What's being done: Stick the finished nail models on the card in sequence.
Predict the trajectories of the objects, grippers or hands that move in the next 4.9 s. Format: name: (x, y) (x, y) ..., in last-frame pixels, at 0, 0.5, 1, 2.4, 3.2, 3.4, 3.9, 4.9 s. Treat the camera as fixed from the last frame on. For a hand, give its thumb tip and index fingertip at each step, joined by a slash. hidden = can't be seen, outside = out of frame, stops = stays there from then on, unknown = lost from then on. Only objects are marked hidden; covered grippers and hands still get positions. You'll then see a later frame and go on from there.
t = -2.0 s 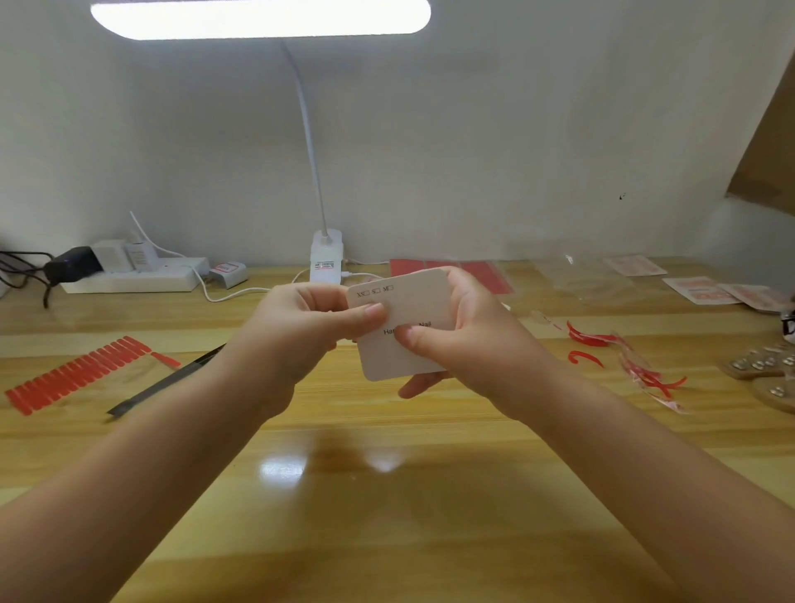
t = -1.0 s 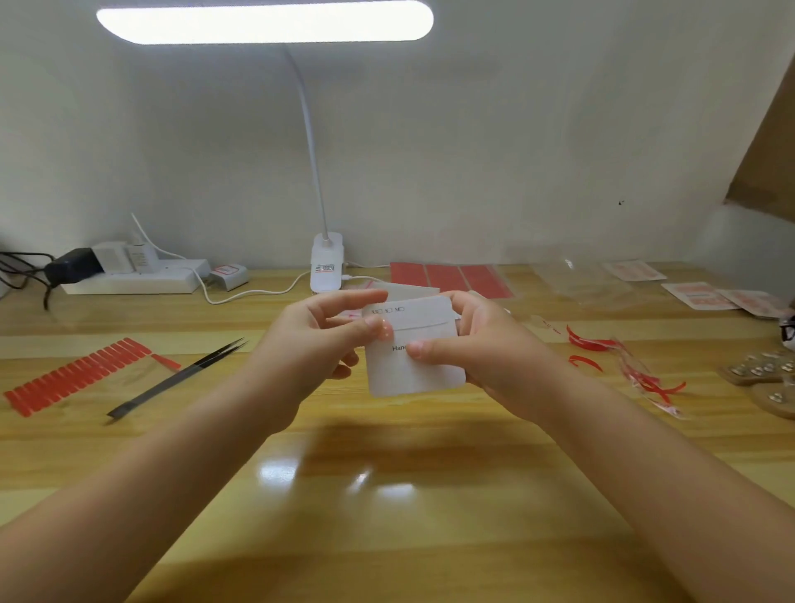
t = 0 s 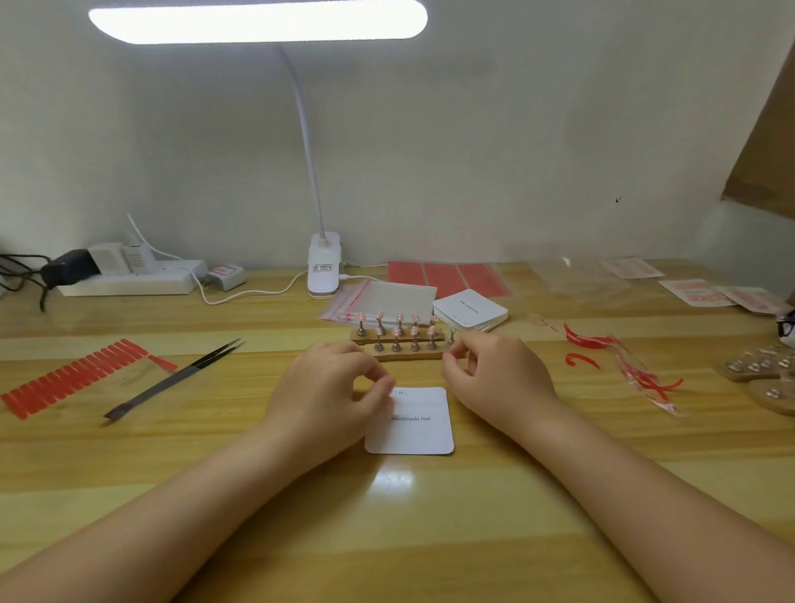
pink press-on nail: (386, 383) (388, 404) stops
pink press-on nail: (432, 331) (434, 332) (438, 344) (397, 355) (372, 340) (377, 342) (380, 344) (371, 354)
pink press-on nail: (414, 331) (416, 332) (424, 344) hidden hidden (424, 342) stops
pink press-on nail: (396, 331) (398, 332) (404, 345) hidden (404, 343) stops
small metal nail peg: (432, 344) (435, 345) (438, 357) (404, 360) (415, 345) (433, 330) (440, 346) hidden
small metal nail peg: (414, 346) (416, 346) (424, 358) hidden hidden (424, 358) stops
small metal nail peg: (396, 346) (399, 348) (404, 361) hidden (404, 358) stops
left hand: (391, 373)/(389, 378) (369, 364)/(369, 315) (370, 359)/(376, 331) (395, 361)/(393, 356) (376, 341)/(373, 330) (385, 345)/(380, 338) (389, 349)/(386, 341) (370, 350)/(375, 345)
right hand: (449, 352)/(448, 360) (448, 346)/(433, 323) (442, 339)/(451, 367) (408, 359)/(398, 354) (416, 353)/(414, 359) (432, 339)/(429, 341) (441, 347)/(437, 358) (408, 434)/(415, 371)

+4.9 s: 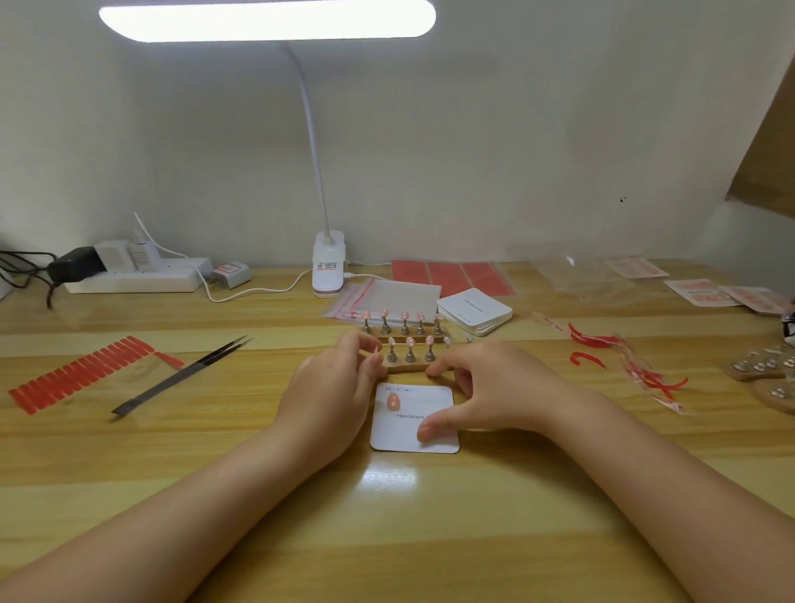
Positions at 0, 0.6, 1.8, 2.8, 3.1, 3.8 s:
white nail display card: (414, 418) (421, 397) (423, 294) (415, 303) (407, 306) (408, 292)
pink press-on nail: (394, 402) (403, 379) (396, 277) (387, 288) (379, 293) hidden
pink press-on nail: (376, 352) (386, 349) (348, 275) (367, 295) (371, 288) (382, 270)
left hand: (376, 348)/(381, 343) (386, 355)/(389, 348) (346, 277)/(354, 298) (388, 300)/(360, 304) (390, 305)/(361, 303) (377, 284)/(372, 267)
right hand: (414, 432)/(420, 369) (413, 421)/(423, 357) (416, 300)/(413, 270) (409, 309)/(403, 278) (399, 296)/(388, 292) (399, 295)/(396, 287)

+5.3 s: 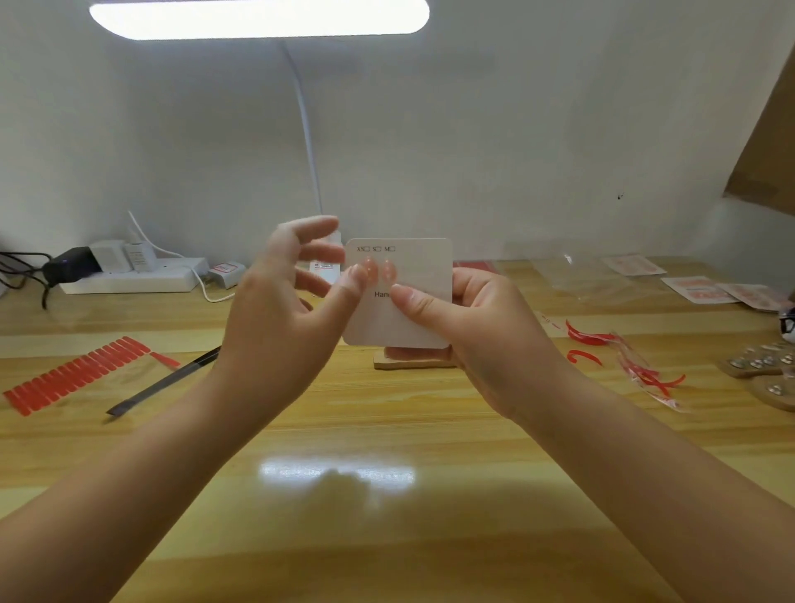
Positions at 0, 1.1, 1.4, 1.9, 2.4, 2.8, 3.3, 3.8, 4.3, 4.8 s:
white nail display card: (397, 292) (417, 315) (421, 319) (420, 323) (416, 338) (418, 416) (420, 425) stops
pink press-on nail: (369, 272) (389, 294) (392, 299) (392, 302) (387, 320) (398, 394) (395, 410) stops
pink press-on nail: (389, 271) hidden hidden hidden (406, 323) (412, 397) (410, 409) stops
pink press-on nail: hidden hidden hidden hidden hidden (426, 337) (426, 337) (435, 339) (434, 338) (398, 353)
left hand: (372, 263)/(345, 224) (393, 294)/(378, 270) (397, 302)/(384, 273) (395, 303)/(386, 278) (391, 314)/(386, 286) (401, 377)/(401, 359) (397, 373)/(382, 321) (405, 383)/(388, 313) (402, 377)/(384, 313) (405, 365)/(396, 346)
right hand: (391, 295)/(388, 291) (404, 284)/(395, 291) (409, 293)/(399, 294) (410, 302)/(396, 298) (414, 288)/(437, 340) (448, 322)/(463, 348) (432, 348)/(437, 357) (436, 343)/(449, 369) (436, 339)/(435, 347) (407, 361)/(400, 353)

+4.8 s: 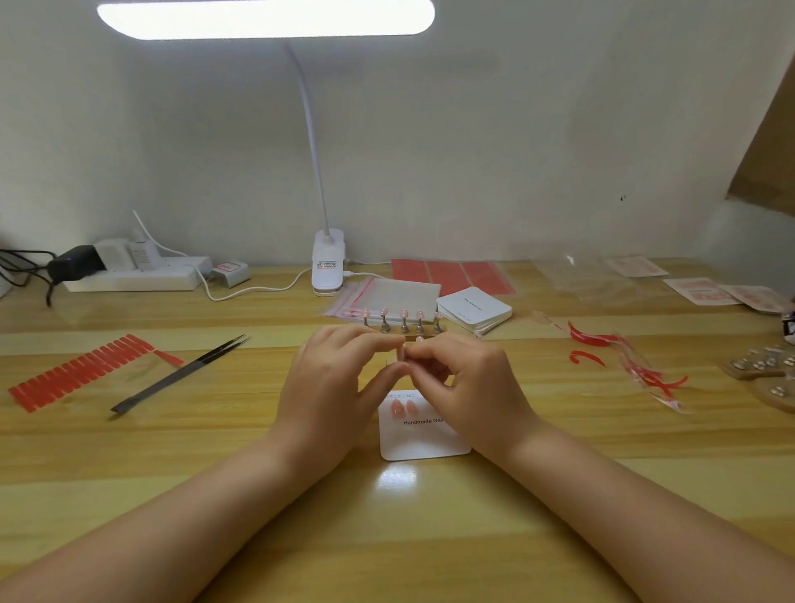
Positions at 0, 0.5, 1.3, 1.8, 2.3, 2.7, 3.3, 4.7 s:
pink press-on nail: (401, 352) (401, 352) (380, 335) (383, 340) (385, 344) (401, 359) (412, 350) (394, 351)
small metal nail peg: hidden hidden (428, 329) (441, 340) (442, 348) hidden hidden (440, 354)
left hand: (408, 364)/(399, 346) (400, 355)/(402, 347) (377, 339)/(385, 328) (387, 346)/(389, 332) (391, 351)/(393, 337) (406, 362)/(387, 365) (421, 376)/(411, 350) (396, 360)/(395, 344)
right hand: (410, 360)/(403, 352) (411, 358)/(404, 351) (428, 338)/(424, 341) (439, 344)/(438, 356) (438, 346)/(445, 368) (399, 354)/(415, 384) (403, 347)/(402, 372) (436, 462)/(431, 386)

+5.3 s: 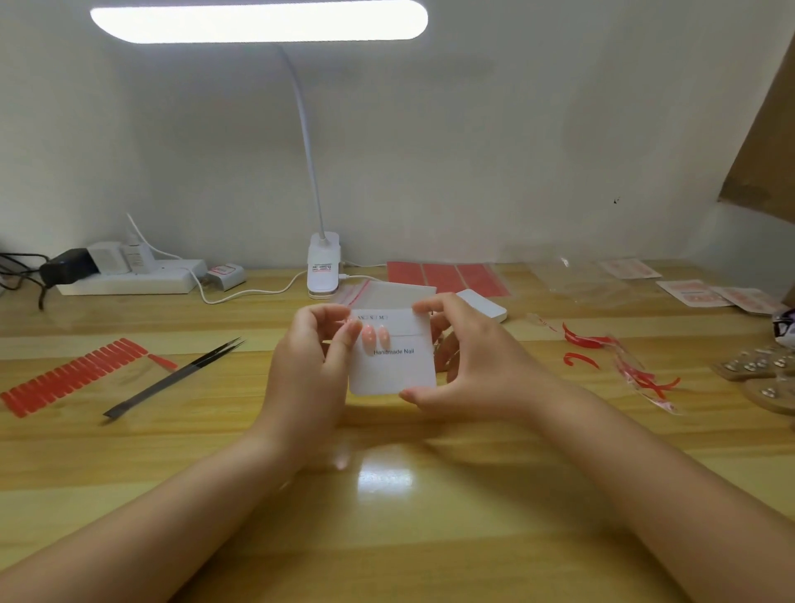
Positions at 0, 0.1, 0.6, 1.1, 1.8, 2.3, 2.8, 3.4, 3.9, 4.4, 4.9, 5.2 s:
white nail display card: (391, 352) (387, 343) (373, 312) (388, 301) (375, 304) (372, 304) (372, 302) (406, 308) (408, 311) (414, 317) (409, 369) (410, 421)
pink press-on nail: (369, 337) (364, 330) (346, 292) (362, 283) (344, 286) (344, 285) (344, 285) (378, 284) (381, 291) (386, 298) (390, 344) (393, 395)
pink press-on nail: (384, 336) (379, 328) (363, 291) (379, 282) (361, 284) (362, 284) (363, 284) (397, 285) (401, 291) (404, 298) (406, 349) (406, 400)
pink press-on nail: (352, 318) (345, 312) (326, 274) (320, 253) (376, 278) (377, 278) (379, 280) (413, 286) (416, 312) (418, 334) (421, 354) (419, 406)
left hand: (353, 316)/(350, 312) (349, 311)/(344, 304) (329, 278)/(323, 264) (331, 256)/(317, 237) (376, 289)/(373, 265) (378, 292)/(375, 258) (385, 296)/(380, 248) (369, 280)/(383, 292) (373, 286)/(392, 294) (381, 296)/(389, 303) (376, 331)/(397, 296) (384, 366)/(400, 357)
right hand: (399, 397)/(407, 310) (396, 392)/(404, 298) (395, 318)/(380, 308) (414, 299)/(405, 302) (395, 297)/(388, 297) (395, 296)/(385, 295) (402, 297)/(388, 297) (414, 283)/(400, 292) (410, 284)/(396, 296) (414, 294)/(402, 297) (450, 274)/(450, 336) (447, 305)/(456, 348)

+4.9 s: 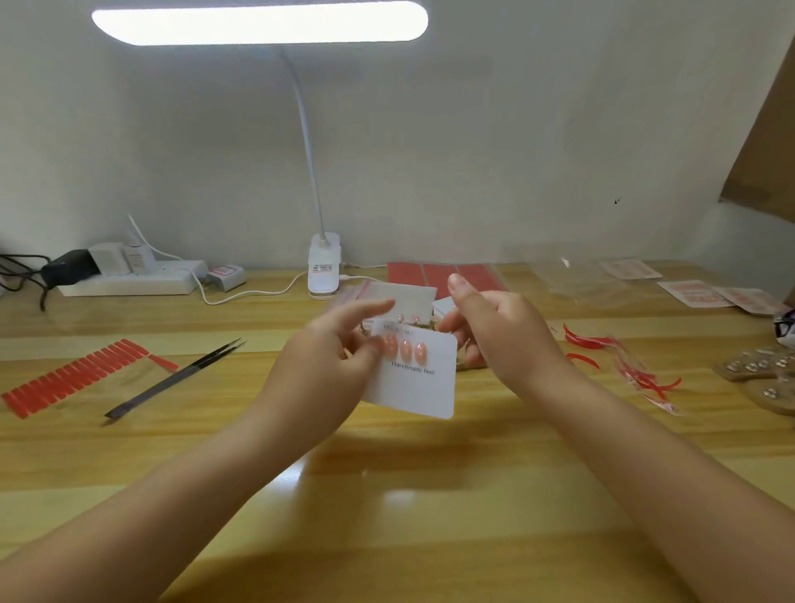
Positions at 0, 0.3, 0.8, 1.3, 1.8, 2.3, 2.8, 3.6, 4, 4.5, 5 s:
white nail display card: (410, 369) (411, 421) (415, 433) (415, 433) (415, 433) (415, 433) (415, 433) (415, 433) (415, 433) (412, 435) (411, 440)
wooden nail stand base: (426, 370) (426, 370) (426, 370) (409, 371) (409, 376) hidden hidden (410, 375) stops
pink press-on nail: (390, 344) (393, 395) (391, 406) (388, 417) (388, 417) (388, 417) (388, 417) (388, 417) (388, 417) (384, 421) (388, 426)
pink press-on nail: (406, 349) (407, 400) (402, 416) (402, 416) (402, 416) (402, 416) (402, 416) (402, 416) (402, 416) (399, 418) (402, 423)
pink press-on nail: (421, 354) (419, 407) (416, 415) stops
pink press-on nail: hidden (415, 344) (415, 344) (415, 344) (421, 348) (404, 354) (398, 355) (385, 351) (384, 355) stops
left hand: (376, 332)/(397, 297) (385, 367)/(401, 358) (388, 376)/(381, 341) (388, 375)/(387, 326) (390, 379)/(387, 330) (418, 372)/(404, 339) (401, 365)/(399, 357) (389, 357)/(390, 345) stops
right hand: (451, 275)/(450, 337) (447, 305)/(457, 348) (434, 356)/(437, 366) (418, 349)/(417, 361) (418, 347)/(416, 353) (407, 367)/(403, 364) (406, 365)/(398, 361) (418, 354)/(416, 359) (420, 354)/(424, 369) (432, 487)/(405, 393) (429, 474)/(414, 398)

